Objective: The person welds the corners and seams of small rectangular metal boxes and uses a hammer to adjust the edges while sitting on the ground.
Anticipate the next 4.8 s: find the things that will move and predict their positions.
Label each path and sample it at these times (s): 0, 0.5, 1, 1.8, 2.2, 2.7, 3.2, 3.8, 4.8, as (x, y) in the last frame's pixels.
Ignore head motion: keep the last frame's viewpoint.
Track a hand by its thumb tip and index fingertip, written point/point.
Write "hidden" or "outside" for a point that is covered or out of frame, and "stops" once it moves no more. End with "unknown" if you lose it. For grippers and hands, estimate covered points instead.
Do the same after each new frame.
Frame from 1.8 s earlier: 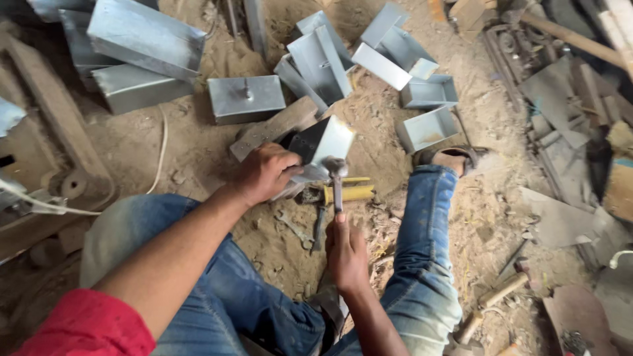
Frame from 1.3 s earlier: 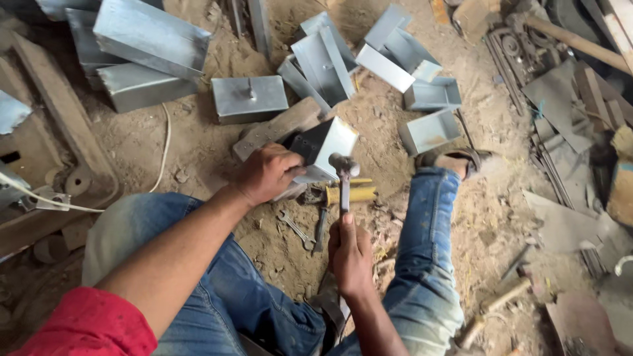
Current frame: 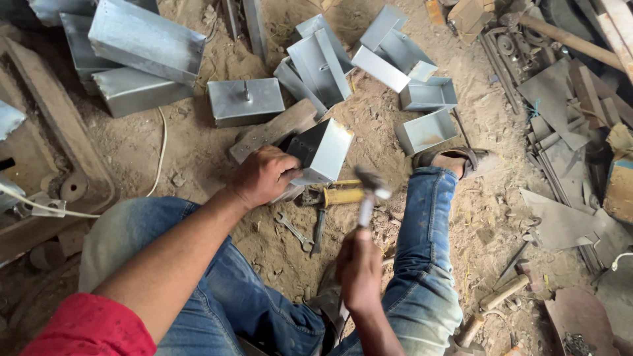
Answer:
rectangular sheet-metal box: (318, 152) (315, 151) (317, 152) (321, 160) (320, 162) (314, 170) (269, 171) (275, 163) (269, 158)
small metal-handled hammer: (366, 211) (373, 196) (388, 166) (370, 162) (397, 164) (352, 226) (332, 241) (307, 287) (307, 287)
left hand: (300, 173)/(296, 169) (295, 171)/(288, 168) (296, 168)/(293, 165) (292, 172)/(293, 169) (294, 174)/(294, 173) (300, 168)/(301, 164) (276, 159)/(287, 156) (287, 151)/(293, 145) (298, 276)/(305, 249)
right hand: (368, 230)/(349, 255) (373, 217)/(357, 247) (387, 182)/(377, 211) (383, 170)/(371, 197) (403, 180)/(386, 208) (343, 237)/(335, 245) (312, 248)/(323, 252) (347, 246)/(349, 234) outside

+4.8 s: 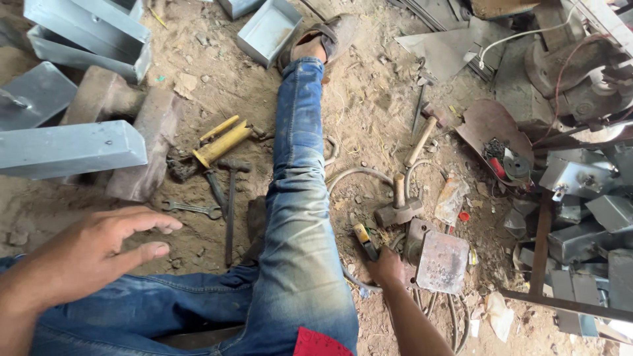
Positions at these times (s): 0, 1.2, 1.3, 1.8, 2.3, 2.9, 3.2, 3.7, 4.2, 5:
yellow and black welding electrode holder: (367, 243) (174, 145) (179, 158) (183, 160) (182, 160) (183, 159) (184, 162) stops
left hand: (169, 252)/(173, 222) (164, 196)/(172, 196) (181, 212)/(176, 209) (182, 215)/(171, 209) (184, 213)/(171, 209) (183, 213)/(172, 210) (102, 193)/(86, 171) (87, 210)/(68, 165) (84, 213)/(73, 167) (82, 215)/(74, 168)
right hand: (365, 261)/(379, 259) (168, 178)/(182, 146) (171, 183)/(186, 151) (177, 190)/(195, 156) stops

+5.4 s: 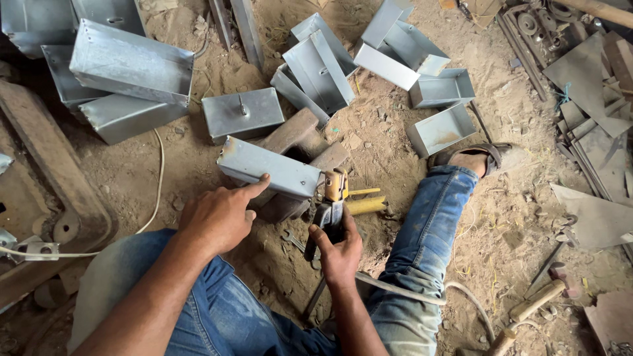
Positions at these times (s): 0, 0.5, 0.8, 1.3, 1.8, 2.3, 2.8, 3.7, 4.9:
yellow and black welding electrode holder: (331, 208) (328, 206) (337, 207) (333, 207) (348, 214) (334, 213) (330, 208) (330, 209) (329, 213)
right hand: (313, 229)/(343, 208) (312, 229)/(340, 204) (317, 228)/(338, 203) (315, 230)/(341, 207) (335, 232)/(343, 220) (317, 231)/(337, 207) (314, 230)/(332, 208) (312, 230)/(327, 206) (314, 236)/(331, 213)

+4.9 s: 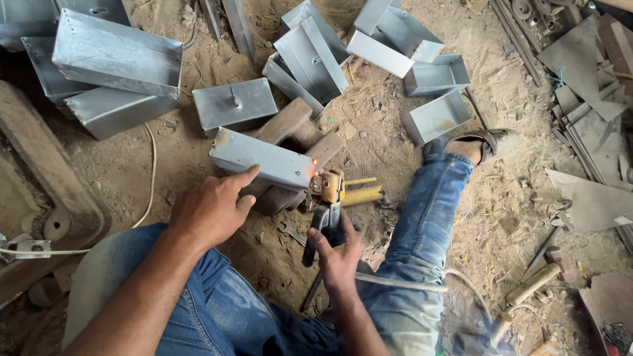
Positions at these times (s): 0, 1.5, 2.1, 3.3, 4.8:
left hand: (251, 202)/(255, 168) (250, 186)/(248, 164) (251, 180)/(248, 167) (253, 181)/(246, 177) (251, 182)/(245, 181)
right hand: (312, 231)/(329, 209) (319, 244)/(333, 223) (311, 245)/(324, 221) (314, 244)/(332, 221) (327, 247)/(328, 224)

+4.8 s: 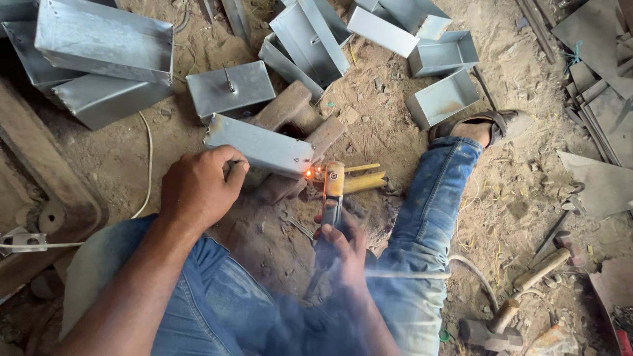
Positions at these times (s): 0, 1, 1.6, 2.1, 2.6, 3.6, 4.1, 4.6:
rectangular sheet-metal box: (258, 146) (258, 146) (258, 146) (258, 146) (253, 158) (255, 154) (325, 242) (328, 351)
yellow and black welding electrode holder: (332, 202) (332, 201) (348, 200) (511, 268) (431, 333) hidden hidden hidden
left hand: (245, 166)/(240, 166) (246, 168)/(239, 164) (252, 169)/(260, 164) (241, 160)/(252, 155) (250, 162)/(254, 152) (236, 149)/(255, 123) (279, 211)/(274, 146) (271, 255)/(265, 194)
right hand: (327, 230)/(328, 207) (334, 227)/(325, 205) (347, 222)/(336, 202) (493, 285)/(496, 276) (411, 341)/(435, 339) (397, 303)/(412, 288) (393, 305)/(403, 290) (389, 304)/(401, 291)

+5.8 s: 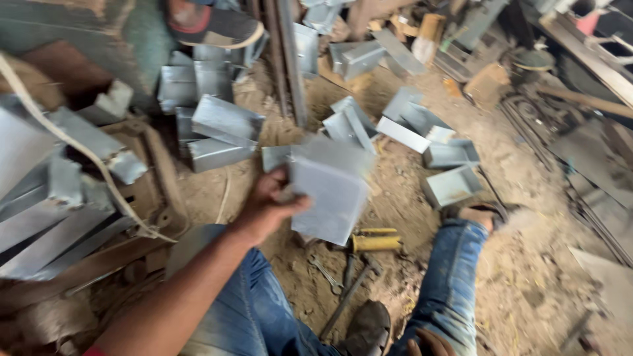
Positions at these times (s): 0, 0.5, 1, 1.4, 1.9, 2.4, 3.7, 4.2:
rectangular sheet-metal box: (329, 190) (292, 185) (192, 96) (179, 118) hidden hidden (152, 139) (152, 139)
small open sheet-metal box: (452, 187) (452, 187) (452, 187) (452, 187) (452, 187) (452, 187) (456, 182) (438, 173)
left hand: (309, 201)/(310, 180) (277, 201)/(282, 167) (189, 116)/(172, 86) (173, 119)/(172, 97) (323, 256)/(342, 235) (340, 248)/(353, 240) (324, 236)/(320, 238) (328, 208)/(331, 204)

